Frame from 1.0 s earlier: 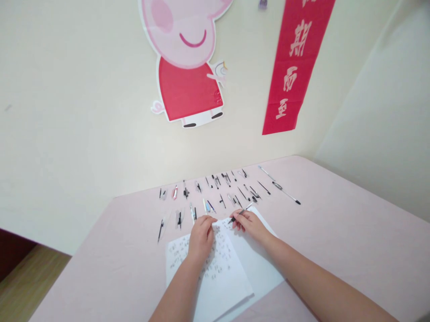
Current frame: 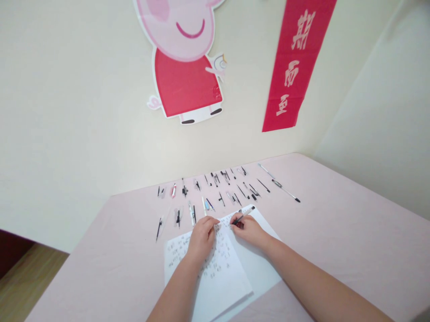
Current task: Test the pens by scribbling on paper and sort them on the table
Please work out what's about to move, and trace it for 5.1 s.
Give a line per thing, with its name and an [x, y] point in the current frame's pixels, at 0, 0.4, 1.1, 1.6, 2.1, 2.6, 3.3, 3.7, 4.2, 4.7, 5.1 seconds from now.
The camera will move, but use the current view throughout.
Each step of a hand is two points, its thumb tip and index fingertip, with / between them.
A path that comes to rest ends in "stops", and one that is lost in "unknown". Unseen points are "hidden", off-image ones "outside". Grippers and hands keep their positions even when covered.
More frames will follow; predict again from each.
clear pen with black grip: [243, 216] [243, 217] [242, 218] [242, 217] [247, 214] [248, 212] [251, 212] [260, 217] [245, 221] [243, 226] [240, 240]
clear pen cap with black clip: [240, 212] [240, 212] [240, 212] [240, 212] [240, 212] [240, 212] [240, 212] [240, 212] [241, 213] [235, 215] [227, 227]
left hand: [211, 228]/[221, 225] [211, 229]/[221, 225] [213, 235]/[227, 235] [214, 234]/[227, 235] [215, 234]/[227, 235] [218, 225]/[221, 234] [211, 232]/[217, 235] [210, 228]/[217, 227] [212, 223]/[217, 218] [217, 226]/[220, 221] [224, 231]/[226, 225]
right hand: [234, 227]/[231, 227] [234, 229]/[231, 230] [234, 229]/[231, 230] [234, 230]/[231, 231] [236, 225]/[234, 226] [237, 222]/[236, 222] [238, 220]/[235, 220] [249, 205]/[244, 201] [238, 216]/[240, 205] [239, 219]/[234, 210] [229, 230]/[225, 223]

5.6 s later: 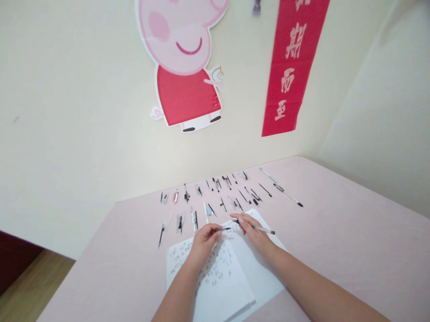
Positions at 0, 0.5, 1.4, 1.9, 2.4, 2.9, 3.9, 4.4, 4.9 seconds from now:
clear pen with black grip: [255, 227] [251, 223] [241, 223] [240, 223] [240, 223] [240, 222] [231, 218] [230, 218] [265, 175]
clear pen cap with black clip: [224, 230] [224, 228] [226, 229] [225, 229] [225, 229] [226, 229] [217, 223] [216, 220] [257, 170]
left hand: [222, 232]/[222, 229] [222, 233]/[222, 230] [222, 235]/[222, 232] [220, 234]/[222, 232] [220, 234]/[222, 232] [221, 233]/[224, 231] [212, 224]/[214, 224] [210, 222]/[211, 219] [224, 238]/[228, 237]
right hand: [239, 218]/[231, 217] [235, 223]/[240, 226] [235, 220]/[237, 225] [235, 221]/[238, 227] [235, 221]/[238, 226] [235, 220]/[238, 226] [244, 215]/[246, 216] [247, 217]/[244, 218] [274, 183]/[275, 184]

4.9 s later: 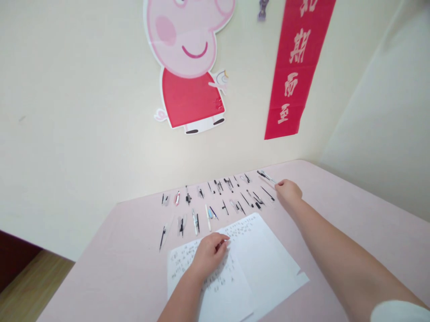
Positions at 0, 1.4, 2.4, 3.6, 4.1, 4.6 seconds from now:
thin black ink refill: [267, 192] [267, 192] [263, 192] [256, 197] [226, 228] [226, 228]
left hand: [226, 242]/[231, 241] [225, 243]/[230, 242] [221, 246]/[227, 252] [222, 246]/[226, 252] [222, 246]/[223, 252] [223, 246]/[222, 252]
right hand: [277, 186]/[278, 187] [275, 189]/[274, 192] [267, 197]/[268, 196] [269, 208]/[263, 201] [247, 237]/[237, 232] [240, 236]/[234, 231]

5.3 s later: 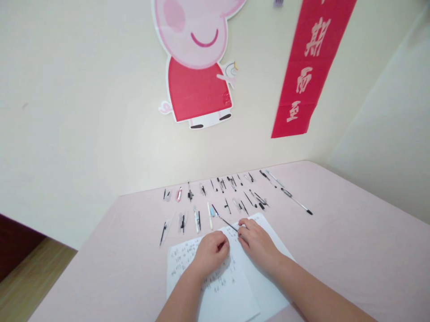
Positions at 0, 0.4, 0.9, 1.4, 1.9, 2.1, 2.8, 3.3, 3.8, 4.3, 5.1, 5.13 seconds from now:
thin black ink refill: [228, 224] [228, 225] [229, 227] [228, 229] [240, 209] [240, 214] [238, 219] [223, 217] [222, 218] [226, 224] [222, 221] [221, 221]
clear pen barrel: hidden hidden hidden hidden [246, 249] [246, 249] [230, 236] [215, 228] [196, 219] [200, 218] [204, 221] [204, 221]
left hand: [225, 245]/[224, 251] [225, 245]/[224, 253] [224, 247]/[226, 253] [224, 246]/[226, 252] [223, 247]/[226, 253] [223, 246]/[226, 252] [225, 238]/[226, 242] [216, 226]/[219, 224] [194, 221]/[195, 220] [194, 221]/[196, 220] [206, 221]/[204, 221] [207, 221]/[205, 221]
right hand: [242, 236]/[239, 238] [243, 238]/[240, 235] [241, 236]/[239, 237] [241, 235]/[237, 235] [245, 221]/[242, 218] [248, 225]/[244, 225] [239, 235]/[240, 236] [222, 228]/[221, 230] [228, 229]/[226, 233] [234, 230]/[232, 235] [239, 223]/[229, 219] [238, 223]/[228, 218]

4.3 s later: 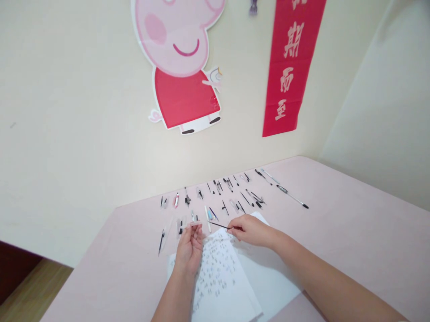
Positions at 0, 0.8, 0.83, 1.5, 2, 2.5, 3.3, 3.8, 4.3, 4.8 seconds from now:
thin black ink refill: [222, 226] [219, 223] [218, 223] [206, 224] [204, 228] stops
clear pen barrel: [198, 223] [201, 225] [201, 225] [202, 225] [204, 228] [203, 227] [201, 226] [201, 226] [205, 227] [205, 226]
small black pen end plug: [236, 235] [236, 235] [236, 235] [236, 235] [236, 235] [236, 235] [237, 233] [233, 228] [227, 225] [226, 224]
left hand: [191, 226]/[193, 225] [204, 225]/[202, 225] [204, 225]/[202, 225] [203, 226]/[202, 225] [210, 228]/[207, 226] [206, 228]/[205, 226] [202, 228]/[202, 225] [203, 228]/[202, 225] stops
right hand: [231, 231]/[230, 237] [236, 223]/[226, 220] [235, 223]/[225, 219] [234, 223]/[232, 224] [226, 232]/[228, 234] [229, 226]/[230, 231] [239, 238]/[237, 235] [236, 231]/[234, 231] [231, 227]/[227, 227] [228, 227]/[226, 227]

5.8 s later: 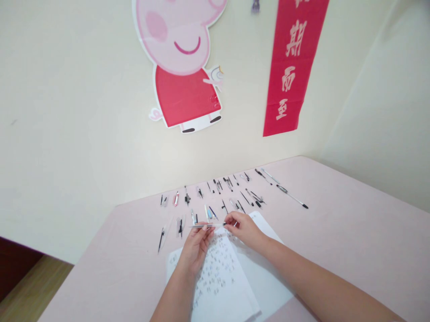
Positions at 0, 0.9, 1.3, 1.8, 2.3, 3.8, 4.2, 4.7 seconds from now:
right hand: [226, 227]/[225, 225] [226, 224]/[228, 232] [226, 219]/[228, 231] [226, 224]/[227, 230] [226, 225]/[225, 224] [228, 216]/[229, 228] [226, 222]/[229, 229] [226, 225]/[226, 225]

